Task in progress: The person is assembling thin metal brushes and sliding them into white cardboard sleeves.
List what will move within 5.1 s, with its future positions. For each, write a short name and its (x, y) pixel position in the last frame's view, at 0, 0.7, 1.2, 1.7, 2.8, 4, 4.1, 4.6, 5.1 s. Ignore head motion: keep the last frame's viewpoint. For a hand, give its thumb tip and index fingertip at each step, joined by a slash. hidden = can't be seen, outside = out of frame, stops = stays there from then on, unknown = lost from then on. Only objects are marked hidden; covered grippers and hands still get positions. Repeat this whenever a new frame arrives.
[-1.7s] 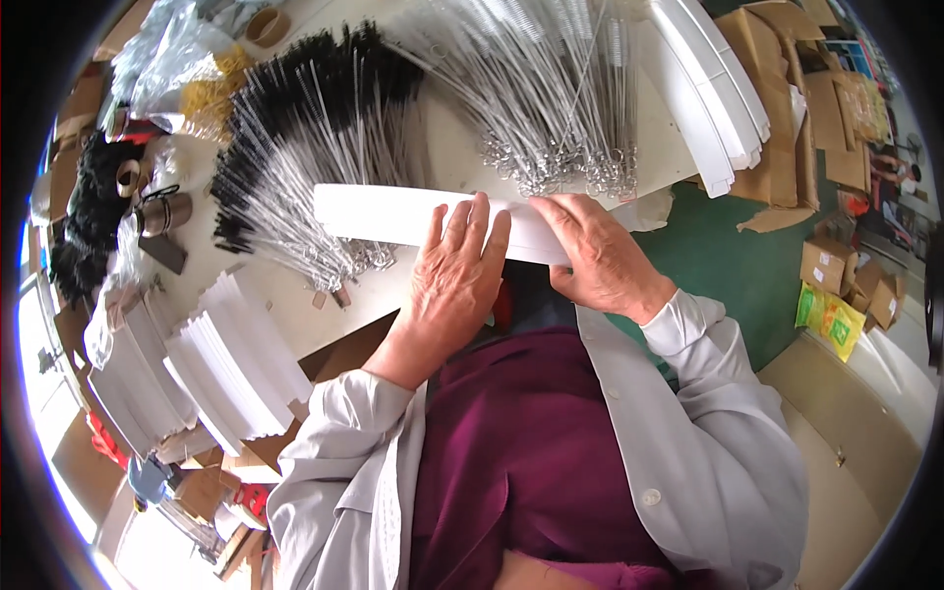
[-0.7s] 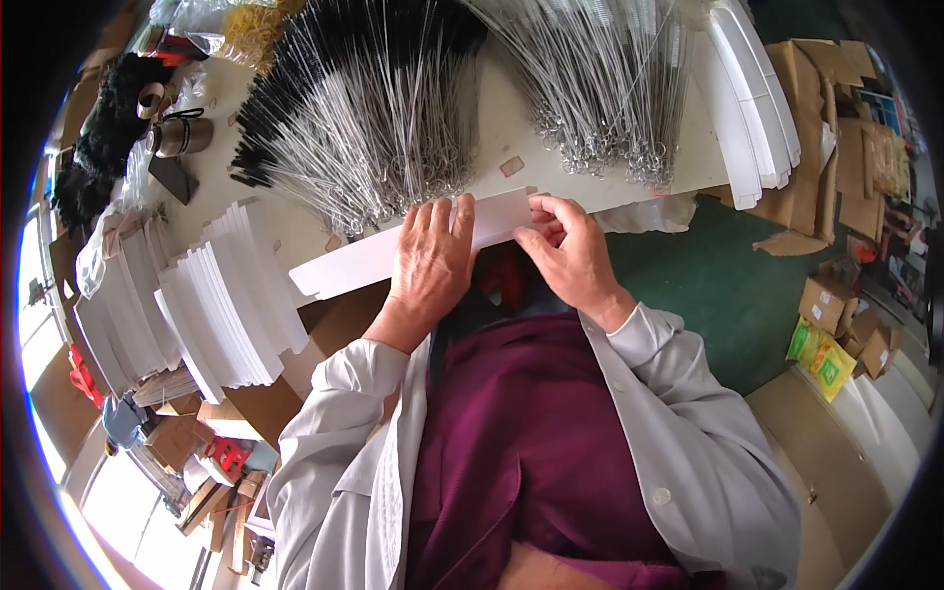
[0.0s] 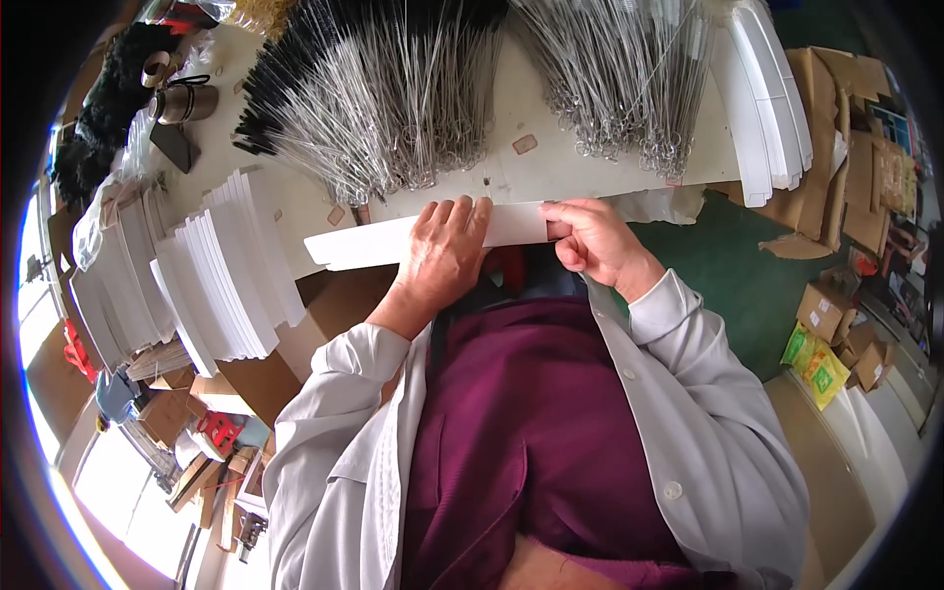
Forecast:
white cardboard sleeve: (435, 235) (470, 234) (496, 240) (502, 244) (515, 271) (449, 269) (448, 271) (453, 250) (467, 253)
left hand: (482, 250)/(484, 199) (500, 255)/(489, 199) (502, 265)/(490, 215) (485, 266)/(475, 235) (488, 281)/(471, 291) (484, 275)/(470, 257) (490, 276)/(477, 276) (482, 271)/(449, 232) (494, 271)/(465, 221)
right hand: (545, 204)/(534, 221) (537, 241)/(529, 193) (528, 255)/(522, 211) (541, 258)/(537, 226) (520, 227)/(553, 239) (487, 207)/(533, 218) (479, 207)/(522, 212) (520, 215)/(523, 189) (497, 239)/(498, 239)

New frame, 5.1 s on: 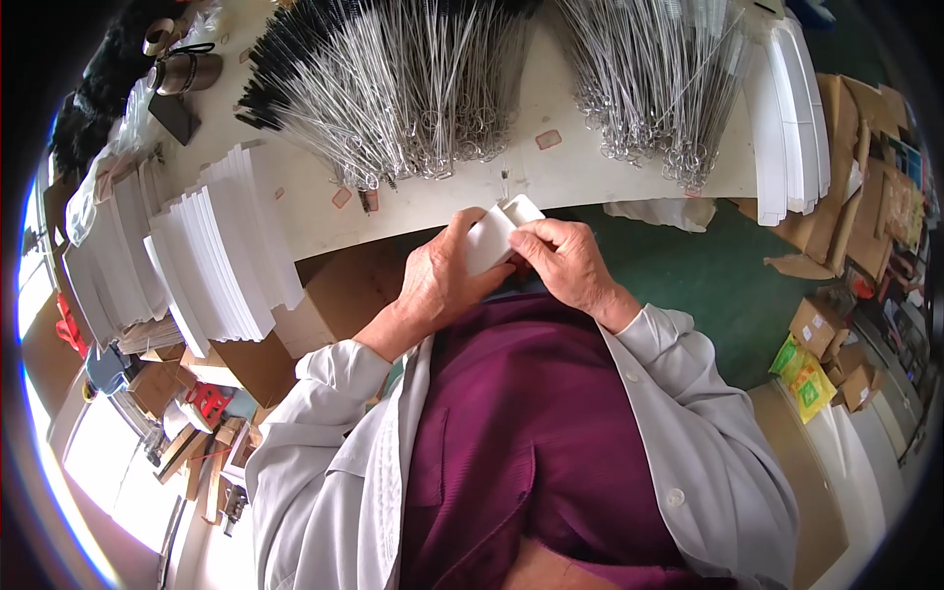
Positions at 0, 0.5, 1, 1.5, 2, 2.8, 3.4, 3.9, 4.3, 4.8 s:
white cardboard sleeve: (479, 248) (492, 247) (489, 246) (495, 259) (498, 265) (495, 263) (493, 256) (473, 264) (344, 282) (295, 227)
left hand: (505, 268)/(478, 214) (517, 259)/(497, 209) (517, 255)/(490, 214) (522, 262)/(493, 228) (516, 275)/(492, 239) (516, 269)/(490, 235) (513, 267)/(492, 230) (502, 272)/(478, 234) (372, 247)/(341, 249) (356, 180)/(334, 176)
right hand: (513, 237)/(512, 236) (510, 240)/(508, 233) (508, 236)/(511, 221) (506, 239)/(511, 237) (514, 239)/(517, 246) (507, 241)/(509, 239) (493, 264)/(501, 212) (502, 245)/(498, 212) (536, 190)/(544, 176) (555, 183)/(568, 178)

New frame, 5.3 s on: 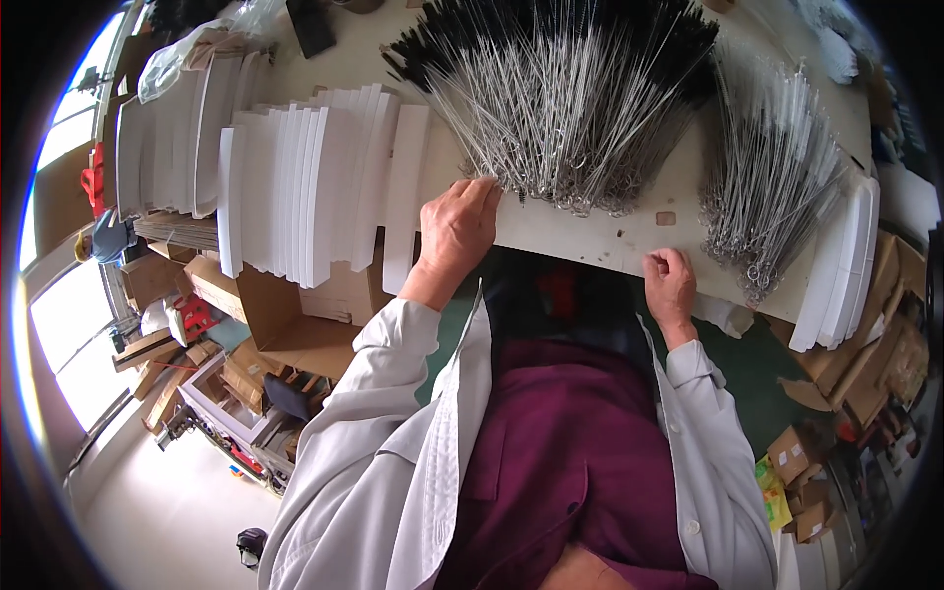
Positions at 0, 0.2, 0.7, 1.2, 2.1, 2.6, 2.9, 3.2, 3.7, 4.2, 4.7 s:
bunch of black-bristled wire brushes: hidden (463, 102) (363, 55) (522, 66) (796, 266) (767, 262) (770, 251) (781, 236) (840, 231) (745, 200) (682, 234)
bunch of white-bristled wire brushes: hidden hidden hidden hidden hidden hidden (740, 184) (804, 191) (861, 303) (749, 290) (693, 238)
left hand: (495, 189)/(491, 185) (470, 157)/(468, 151) (297, 86)/(313, 88) (516, 286)/(519, 285) (680, 287)/(689, 272) (706, 240)/(706, 227) (705, 239)/(703, 240) (776, 243)/(775, 242) (877, 265)/(869, 272) (793, 210)/(780, 221) (665, 118)/(664, 126)
right hand: (647, 257)/(654, 258) (614, 251)/(616, 249) (483, 139)/(493, 126) (537, 107)/(452, 136) (787, 271)/(768, 261) (750, 281)/(730, 276) (748, 274)/(730, 269) (760, 259)/(742, 251) (822, 262)/(803, 243) (747, 244)/(712, 256) (695, 264)/(669, 264)

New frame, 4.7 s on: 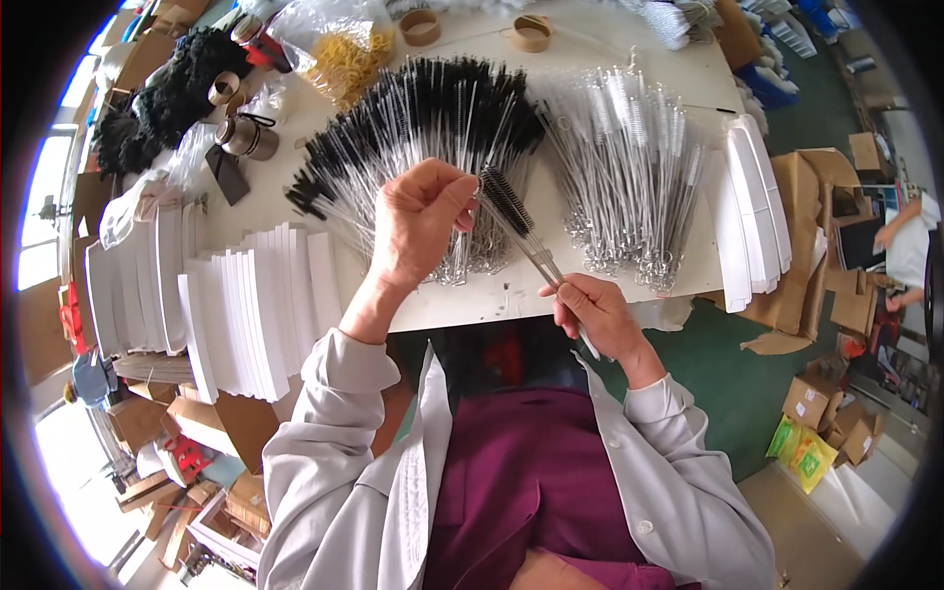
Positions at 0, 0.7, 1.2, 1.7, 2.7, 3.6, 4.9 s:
white cardboard sleeve: (325, 295) (325, 295) (331, 303) (323, 310) (285, 282) (302, 290) (364, 308)
bunch of black-bristled wire brushes: (543, 265) (512, 281) (491, 290) (476, 304) (455, 338) (458, 343) hidden
bunch of white-bristled wire brushes: (541, 265) (503, 281) (489, 292) (473, 306) (457, 342) (460, 347) hidden
left hand: (468, 183)/(472, 190) (442, 270)/(442, 257) (362, 335)/(329, 331) (347, 319)/(350, 316) (299, 271)/(317, 257) (315, 277)/(331, 268) (419, 325)/(431, 318)
right hand: (562, 286)/(543, 295) (529, 298)/(522, 300) (515, 307)/(506, 297) (498, 319)/(489, 307) (489, 346)/(481, 340) (495, 351)/(490, 341) (452, 311)/(464, 302)

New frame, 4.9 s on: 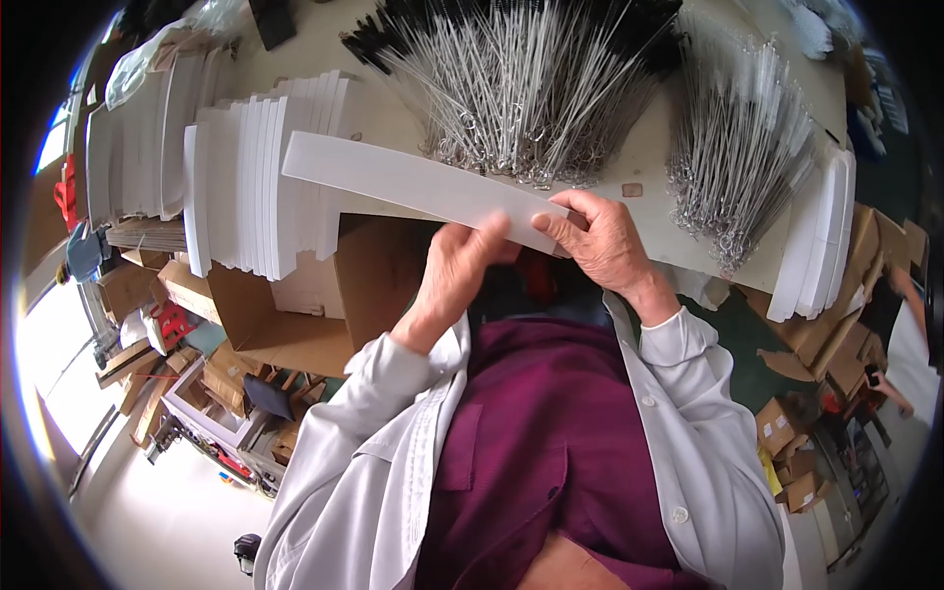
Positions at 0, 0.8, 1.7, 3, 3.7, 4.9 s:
white cardboard sleeve: (428, 187) (475, 269) (482, 272) (521, 258) (536, 258) (542, 260)
left hand: (491, 224)/(500, 218) (524, 269)/(515, 227) (536, 266)/(519, 233) (542, 269)/(520, 232) (556, 281)/(546, 214) (553, 274)/(538, 235)
right hand: (536, 218)/(543, 210) (599, 218)/(587, 205) (575, 230)/(579, 224) (556, 240)/(557, 216) (577, 249)/(571, 221) (559, 238)/(563, 244)

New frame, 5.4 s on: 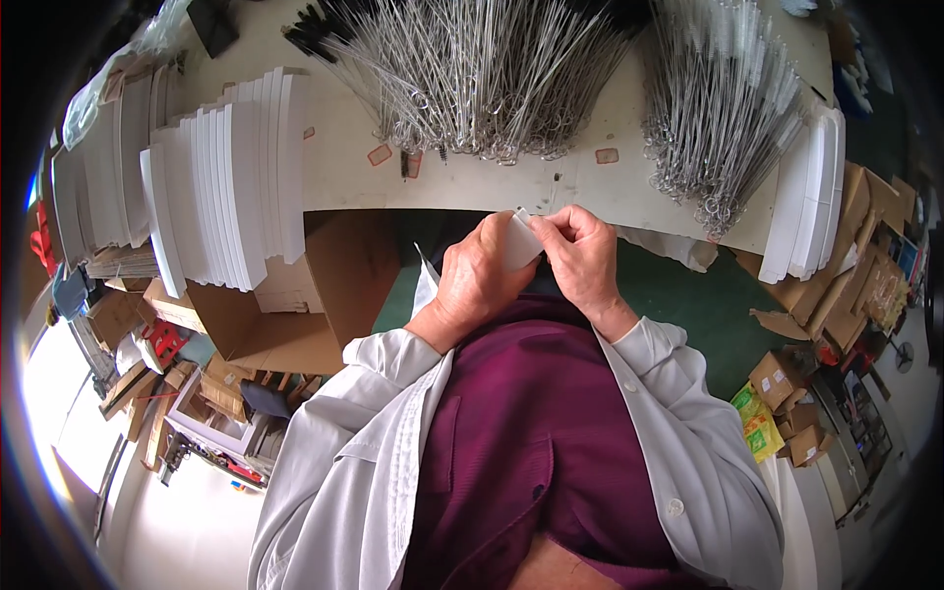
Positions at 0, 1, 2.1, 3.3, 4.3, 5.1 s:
white cardboard sleeve: (516, 245) (497, 240) (184, 213) hidden hidden hidden
left hand: (534, 258)/(507, 214) (515, 258)/(490, 213) (189, 218)/(181, 211) (417, 204)/(399, 189) (409, 203)/(386, 188) (412, 204)/(389, 188)
right hand: (534, 220)/(537, 229) (526, 222)/(524, 192) (598, 166)/(610, 171) (682, 225)/(699, 221) (748, 257)/(772, 253) (742, 253)/(765, 254)

